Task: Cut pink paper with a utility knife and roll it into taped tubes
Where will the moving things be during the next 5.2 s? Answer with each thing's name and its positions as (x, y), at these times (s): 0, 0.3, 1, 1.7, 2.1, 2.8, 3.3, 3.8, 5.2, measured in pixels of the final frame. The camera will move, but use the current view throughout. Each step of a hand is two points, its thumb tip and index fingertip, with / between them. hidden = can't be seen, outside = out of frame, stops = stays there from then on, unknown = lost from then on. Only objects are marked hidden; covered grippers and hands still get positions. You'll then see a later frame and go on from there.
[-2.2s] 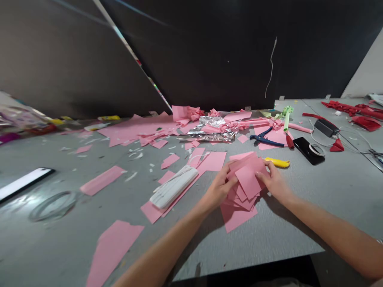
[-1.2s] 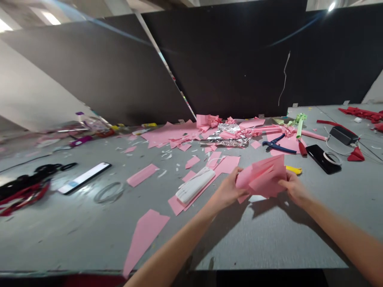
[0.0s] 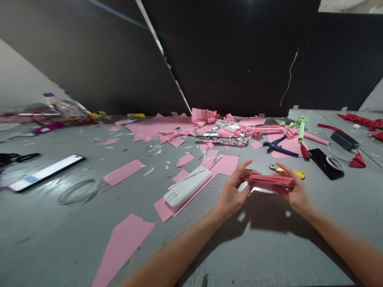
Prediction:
stack of pink paper squares: (271, 182) (266, 175) (263, 182) (262, 179) (263, 179) (240, 164) (247, 170) (245, 171) (239, 161)
yellow utility knife: (290, 171) (290, 171) (290, 171) (290, 171) (290, 171) (284, 171) (283, 171) (282, 169) (253, 160)
white power bank: (187, 187) (187, 187) (187, 187) (187, 187) (187, 187) (187, 187) (187, 187) (187, 187) (180, 179)
left hand: (255, 184)/(252, 162) (256, 180)/(256, 172) (257, 183)/(253, 170) (255, 183)/(254, 175) (253, 185)/(257, 177) (237, 164)/(236, 159) (238, 167)/(241, 160) (236, 167)/(237, 154) (182, 181)/(175, 170)
right hand: (272, 186)/(273, 166) (272, 180)/(269, 177) (269, 185)/(267, 174) (268, 182)/(263, 180) (270, 183)/(263, 179) (280, 175)/(277, 169) (285, 174)/(279, 169) (282, 173)/(276, 168) (214, 200)/(207, 197)

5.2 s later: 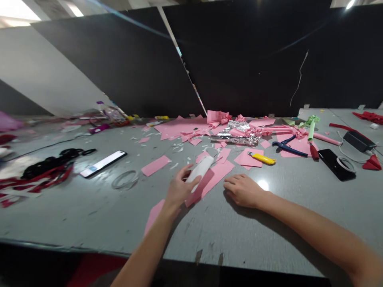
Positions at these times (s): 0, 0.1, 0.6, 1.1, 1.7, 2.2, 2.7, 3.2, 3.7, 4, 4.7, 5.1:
white power bank: (199, 173) (192, 168) (193, 171) (191, 171) (198, 171) (213, 171) (207, 174) (209, 172) (209, 175) stops
long pink paper strips: (213, 179) (207, 181) (217, 210) (215, 204) (251, 249) (277, 215) (295, 171) (292, 174) stops
left hand: (201, 175)/(194, 165) (193, 171)/(185, 163) (195, 174)/(184, 165) (195, 174)/(182, 165) (201, 178)/(189, 166) (218, 180)/(219, 175) (223, 182)/(225, 185) (217, 174)/(216, 181) unknown
right hand: (227, 193)/(221, 190) (218, 195)/(213, 185) (226, 219)/(225, 197) (215, 208)/(220, 197) (267, 286)/(249, 247) (290, 208)/(271, 202) (292, 171)/(293, 176) (288, 172)/(289, 179) stops

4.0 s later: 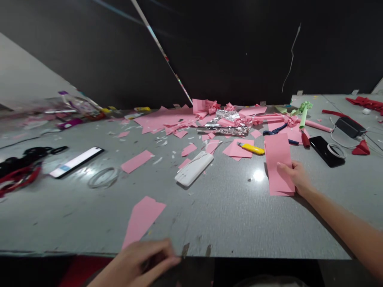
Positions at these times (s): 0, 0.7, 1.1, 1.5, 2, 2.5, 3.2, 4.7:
long pink paper strips: (279, 163) (279, 163) (280, 161) (267, 170) (258, 157) (260, 161) (257, 161) (257, 176)
right hand: (276, 162)/(278, 168) (276, 163)/(277, 169) (276, 162)/(278, 168) (264, 169)/(264, 169) (274, 165)/(270, 166) (275, 158)/(274, 155) (274, 158)/(270, 158) (270, 164)/(267, 162)

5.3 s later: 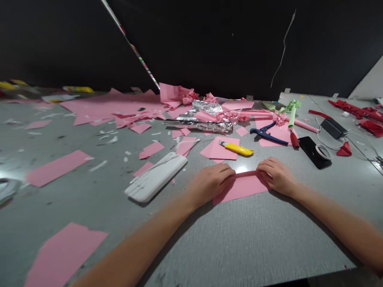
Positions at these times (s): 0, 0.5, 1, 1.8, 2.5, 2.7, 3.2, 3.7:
long pink paper strips: (243, 186) (243, 194) (245, 187) (246, 187) (245, 187) (247, 185) (245, 186) (248, 184)
right hand: (261, 170)/(255, 172) (264, 176)/(255, 178) (263, 178)/(258, 179) (257, 182)/(257, 181) (257, 181)/(253, 182) (258, 182)/(256, 182) (258, 182)/(256, 181) (257, 186)/(255, 183)

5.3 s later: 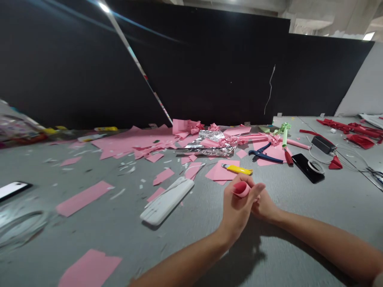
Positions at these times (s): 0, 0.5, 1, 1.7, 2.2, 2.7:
long pink paper strips: (242, 190) (255, 182) (258, 183) (254, 185) (249, 198) (250, 187)
left hand: (269, 186)/(254, 190) (261, 182)/(249, 176) (266, 190)/(258, 180) (265, 196)/(255, 178) (283, 211)/(255, 211) (271, 201)/(266, 185)

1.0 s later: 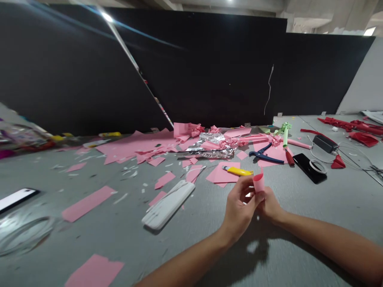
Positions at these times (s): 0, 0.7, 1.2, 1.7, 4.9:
long pink paper strips: (259, 185) (255, 187) (249, 201) (250, 189) (193, 160)
large pink paper sheet: (182, 130) (182, 130) (182, 130) (182, 130) (149, 129)
left hand: (266, 192)/(258, 182) (265, 198)/(255, 181) (284, 214)/(255, 214) (271, 204)/(266, 187) (146, 109)/(131, 108)
right hand: (246, 201)/(249, 203) (242, 220)/(250, 215) unknown

